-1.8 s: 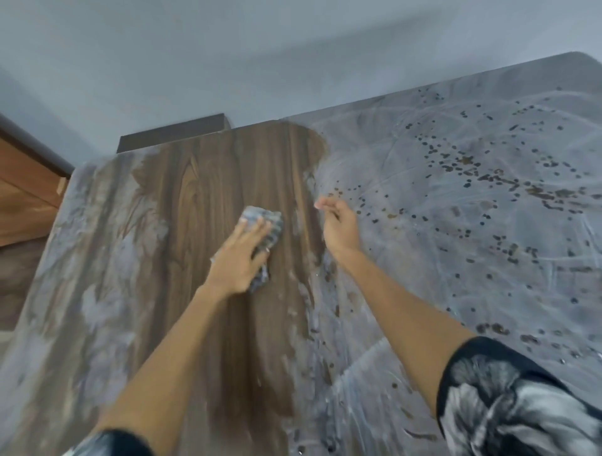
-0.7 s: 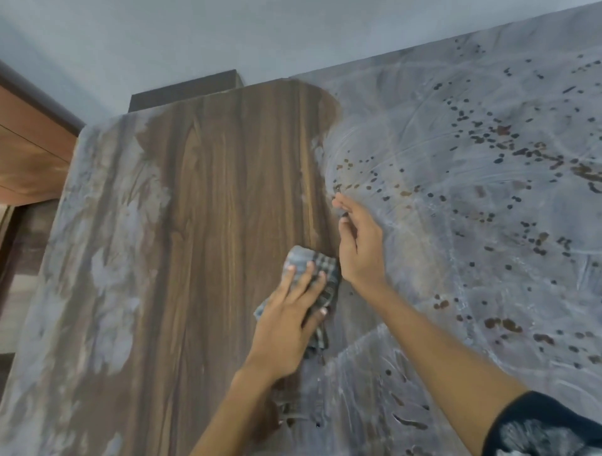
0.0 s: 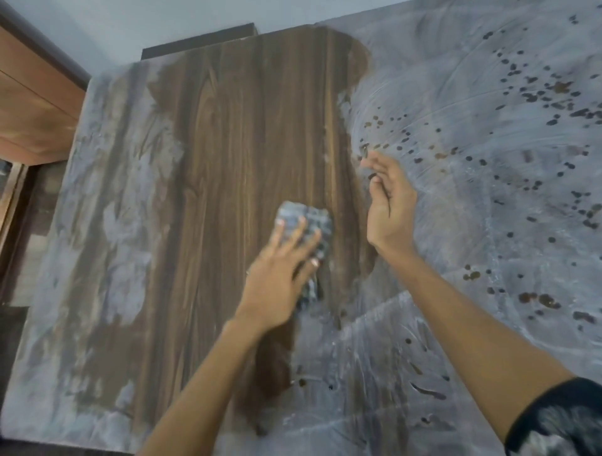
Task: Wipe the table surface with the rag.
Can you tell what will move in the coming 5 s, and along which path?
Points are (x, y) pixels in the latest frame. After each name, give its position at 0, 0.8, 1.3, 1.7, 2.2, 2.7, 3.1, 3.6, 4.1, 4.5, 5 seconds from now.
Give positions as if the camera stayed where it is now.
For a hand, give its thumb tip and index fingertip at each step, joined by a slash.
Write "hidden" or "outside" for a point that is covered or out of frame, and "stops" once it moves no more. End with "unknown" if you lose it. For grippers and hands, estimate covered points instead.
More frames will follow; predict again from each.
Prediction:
blue-grey checkered rag: (299, 248) (263, 288) (211, 302) (328, 340) (233, 325) (138, 363) (233, 383) (192, 379) (225, 405) (308, 407) (237, 430)
left hand: (320, 256)/(318, 222) (289, 292)/(282, 257) (232, 299)/(221, 266) (351, 369)/(357, 324) (258, 332)/(248, 293) (156, 370)/(139, 337) (258, 393)/(247, 348) (218, 381)/(199, 347) (251, 410)/(240, 366) (338, 440)/(329, 383) (268, 429)/(244, 389)
right hand: (379, 178)/(372, 153) (381, 180)/(372, 158) (382, 180)/(372, 160) (378, 180)/(369, 161) (365, 182)/(361, 170) (365, 183)/(361, 173) (353, 187)/(353, 175) (335, 235)/(347, 202) (332, 279)/(338, 245) (342, 308)/(336, 277) (345, 311)/(336, 283)

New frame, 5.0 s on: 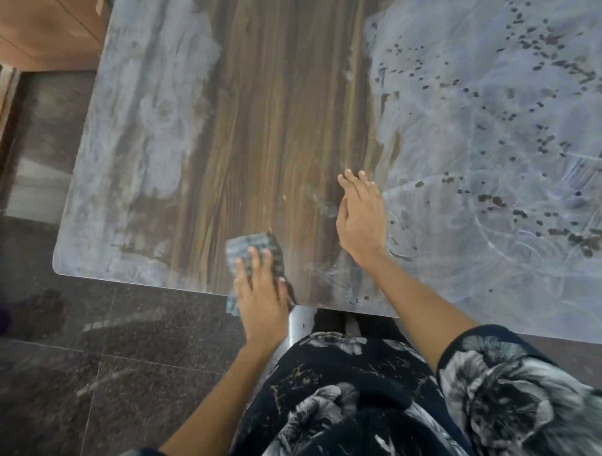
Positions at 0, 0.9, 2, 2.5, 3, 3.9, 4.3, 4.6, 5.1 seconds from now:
blue-grey checkered rag: (256, 271) (410, 261) (377, 187) (355, 168) (348, 115) (338, 65) (350, 30) (397, 63) (393, 61)
left hand: (279, 272)/(262, 246) (426, 293)/(435, 261) (406, 195)/(387, 179) (388, 171)/(366, 157) (375, 120)/(360, 102) (362, 60)/(342, 44) (372, 29)/(358, 10) (425, 65)/(412, 48) (418, 65)/(405, 46)
right hand: (348, 197)/(342, 178) (411, 136)/(396, 142) (398, 114)/(395, 93) (406, 112)/(400, 100) (437, 107)/(427, 98) (443, 109)/(438, 93) (444, 105)/(438, 90) (451, 98)/(443, 88) (451, 94)/(439, 91)

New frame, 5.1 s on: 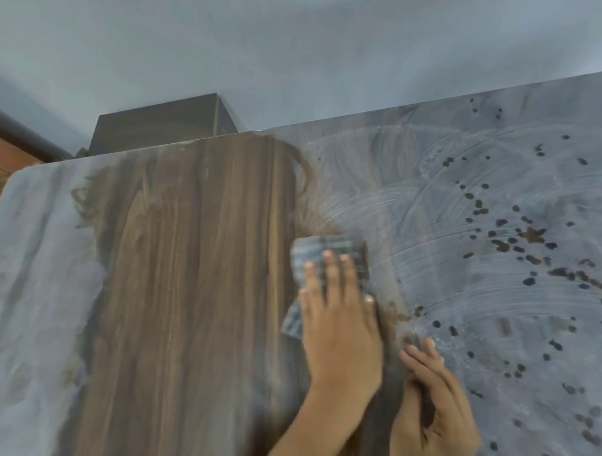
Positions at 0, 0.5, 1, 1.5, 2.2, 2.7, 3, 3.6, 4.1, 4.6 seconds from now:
blue-grey checkered rag: (325, 284) (281, 212) (286, 173) (309, 156) (344, 161) (394, 217) (342, 190) (303, 162) (368, 133) (355, 164)
left hand: (360, 292)/(339, 256) (308, 209)/(285, 180) (314, 173)/(296, 146) (338, 156)/(323, 127) (364, 171)/(353, 145) (423, 233)/(404, 191) (372, 181)/(346, 158) (329, 149)/(295, 139) (402, 126)/(381, 120) (383, 160)/(361, 140)
right hand: (416, 367)/(397, 352) (377, 365)/(377, 332) (372, 208)/(384, 182) (379, 209)/(382, 182) (403, 212)/(404, 170) (470, 224)/(463, 192) (487, 232)/(476, 200) (512, 245)/(494, 217) (507, 246)/(487, 214) (495, 252)/(476, 224)

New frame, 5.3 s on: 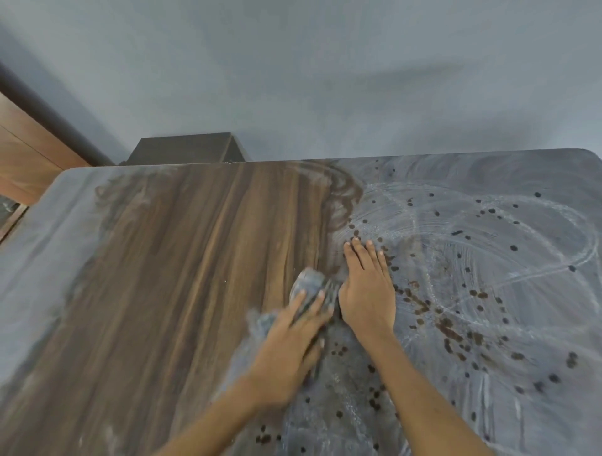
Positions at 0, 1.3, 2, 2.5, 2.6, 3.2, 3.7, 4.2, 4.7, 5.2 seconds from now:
blue-grey checkered rag: (301, 315) (182, 400) (218, 442) (149, 451) outside outside outside outside outside outside
left hand: (322, 332)/(339, 299) (205, 408)/(199, 366) outside/(242, 419) outside/(176, 427) outside outside outside outside outside outside
right hand: (352, 270)/(352, 237) (354, 280)/(351, 249) (349, 414)/(335, 376) outside/(335, 433) outside/(326, 431) outside outside outside outside outside

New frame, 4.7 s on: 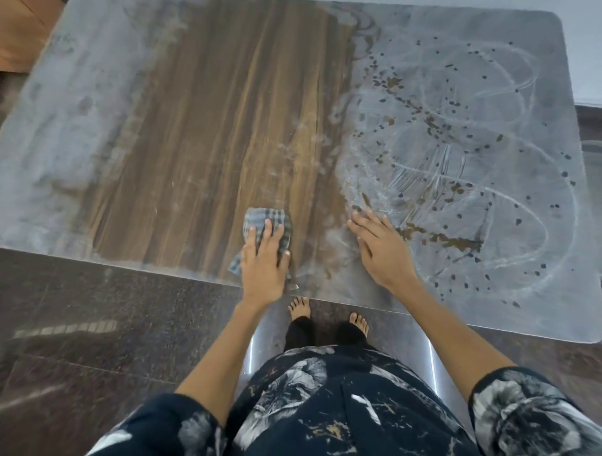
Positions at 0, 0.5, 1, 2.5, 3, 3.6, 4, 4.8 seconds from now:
blue-grey checkered rag: (263, 241) (280, 256) (359, 240) (390, 189) (358, 172) (393, 144) (335, 97) (397, 105)
left hand: (285, 249)/(277, 223) (302, 255)/(289, 232) (378, 251)/(376, 223) (412, 208)/(407, 186) (379, 182)/(369, 159) (413, 155)/(409, 132) (358, 99)/(341, 80) (416, 117)/(413, 95)
right hand: (360, 234)/(350, 221) (399, 228)/(385, 215) (410, 206)/(398, 193) (427, 161)/(421, 148) (436, 154)/(434, 145) (460, 140)/(462, 129) stops

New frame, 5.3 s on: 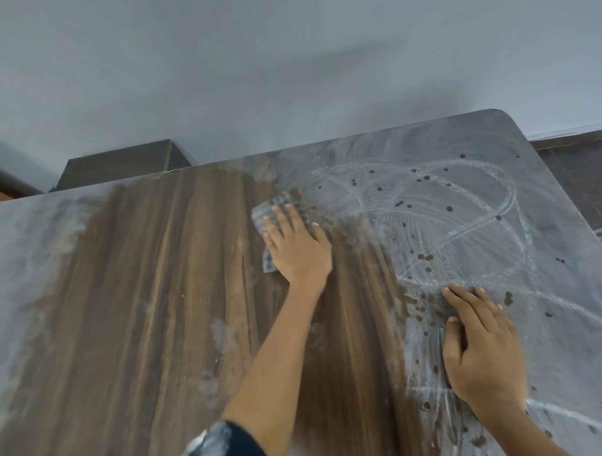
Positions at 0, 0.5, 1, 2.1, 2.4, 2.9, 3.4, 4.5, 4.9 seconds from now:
blue-grey checkered rag: (282, 229) (294, 197) (303, 189) (342, 182) (251, 180) (344, 204) (263, 165) (308, 181) (387, 185)
left hand: (313, 222)/(285, 202) (315, 194)/(301, 170) (323, 191)/(321, 167) (366, 181)/(362, 161) (271, 176)/(257, 167) (364, 206)/(362, 183) (282, 154)/(264, 142) (325, 179)/(317, 158) (407, 188)/(409, 167)
right hand: (454, 317)/(447, 291) (434, 274)/(438, 267) (404, 262)/(412, 239) (406, 262)/(412, 239) (408, 262)/(413, 239) (407, 262)/(413, 239) (408, 262)/(413, 239) (411, 259)/(412, 239) (423, 255)/(416, 236)

